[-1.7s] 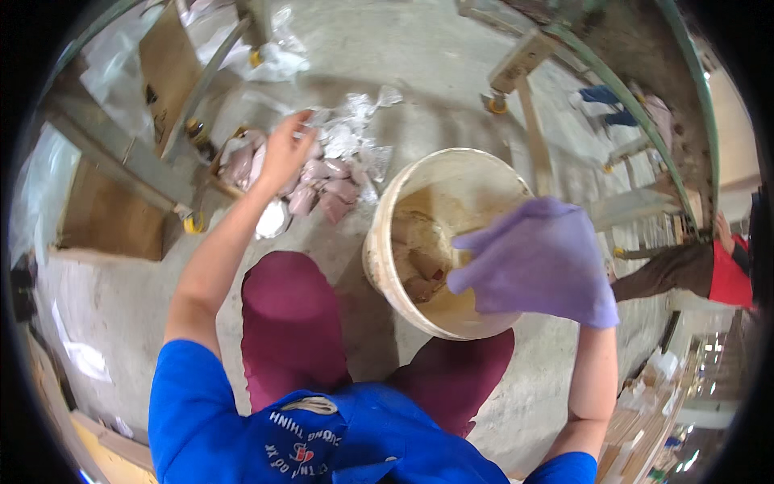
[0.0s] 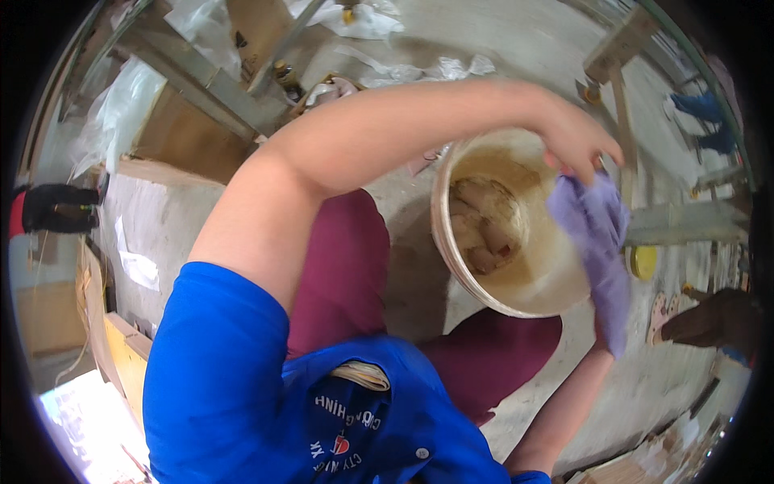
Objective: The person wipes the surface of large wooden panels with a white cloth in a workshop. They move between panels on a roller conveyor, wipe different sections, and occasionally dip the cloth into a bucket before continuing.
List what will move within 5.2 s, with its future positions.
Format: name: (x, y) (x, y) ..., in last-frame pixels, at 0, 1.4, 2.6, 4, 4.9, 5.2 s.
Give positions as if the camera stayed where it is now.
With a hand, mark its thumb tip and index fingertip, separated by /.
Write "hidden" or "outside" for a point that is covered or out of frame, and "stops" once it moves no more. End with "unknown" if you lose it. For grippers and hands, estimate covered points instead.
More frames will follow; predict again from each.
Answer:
purple cloth: (596, 242) (579, 265) stops
small white glue bag: hidden (310, 163) hidden hidden hidden (691, 446)
left hand: (592, 188)/(616, 166) (303, 152)/(300, 148) unknown
right hand: (600, 276)/(611, 257) (541, 384)/(536, 380) unknown

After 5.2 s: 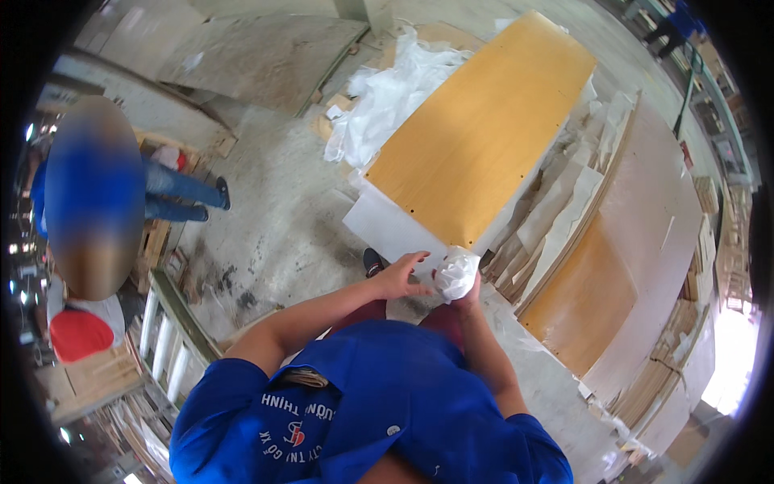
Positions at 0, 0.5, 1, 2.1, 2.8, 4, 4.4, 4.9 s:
small white glue bag: (456, 273) (433, 211) (430, 210) (399, 187) (324, 209) (285, 186) (280, 167) (320, 136)
curved yellow wooden panel: (486, 125) (486, 125) (472, 135) (454, 118) (420, 148) (412, 126) (434, 133) (490, 185)
left hand: (431, 289)/(426, 256) (432, 213)/(432, 195) (330, 149)/(313, 145) (348, 120)/(349, 132) (271, 164)/(274, 170) (256, 184)/(274, 190) (252, 166)/(268, 176) (294, 116)/(305, 128)
right hand: (474, 258)/(453, 250) (464, 208)/(458, 208) (456, 254)/(466, 254) (414, 230)/(425, 234) (360, 256)/(352, 269) (483, 145)/(477, 156) (505, 173)/(494, 176) (527, 287)/(523, 277)

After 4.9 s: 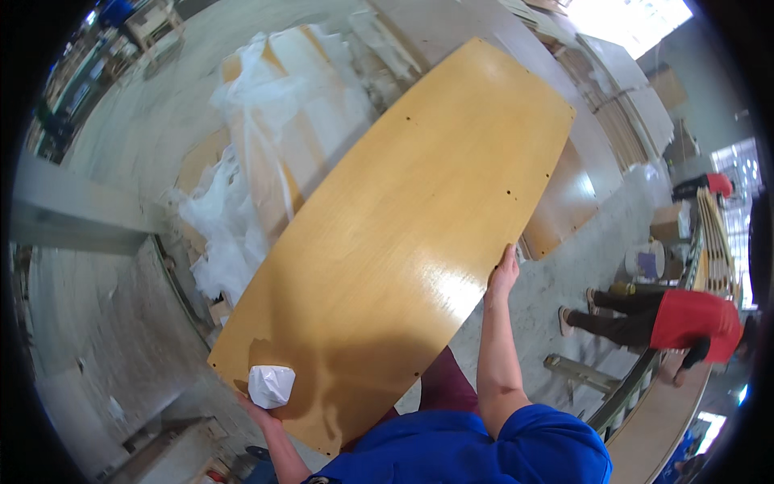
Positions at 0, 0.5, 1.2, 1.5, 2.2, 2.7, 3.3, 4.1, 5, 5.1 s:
small white glue bag: (270, 386) (331, 321) (443, 236) (453, 230) (557, 224) (491, 202) (436, 173) (429, 173) (463, 241) (461, 241)
curved yellow wooden panel: (399, 236) (486, 239) (534, 204) stops
left hand: (233, 393)/(246, 382) (279, 311)/(294, 308) (405, 232)/(406, 241) (409, 275)/(389, 274) (357, 378)/(355, 385) (425, 401)/(422, 406) (371, 408)/(373, 411) (369, 410)/(370, 412) (368, 395)/(366, 399) (367, 396)/(366, 400)
right hand: (514, 244)/(499, 240) (563, 276)/(547, 281) (524, 230)/(518, 228) (481, 239)/(486, 224) (585, 208)/(559, 198) (518, 183)/(484, 192) (427, 184)/(432, 161) (426, 190)/(432, 167) (461, 261)/(467, 236) (461, 263)/(466, 236)

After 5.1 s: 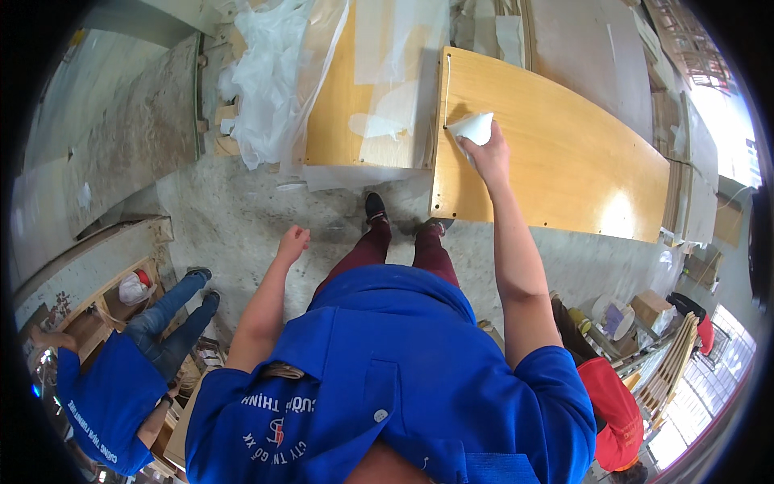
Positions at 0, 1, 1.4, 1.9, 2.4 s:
small white glue bag: (473, 128) (459, 209) (458, 213) (473, 226) (480, 228)
left hand: (310, 228)/(307, 233) (325, 210)/(320, 215) (327, 208)/(321, 212) (329, 207)/(323, 210) (333, 203)/(325, 206)
right hand: (461, 139)/(479, 124) (452, 222)/(470, 201) (452, 226)/(470, 206) (464, 234)/(483, 220) (474, 234)/(493, 225)

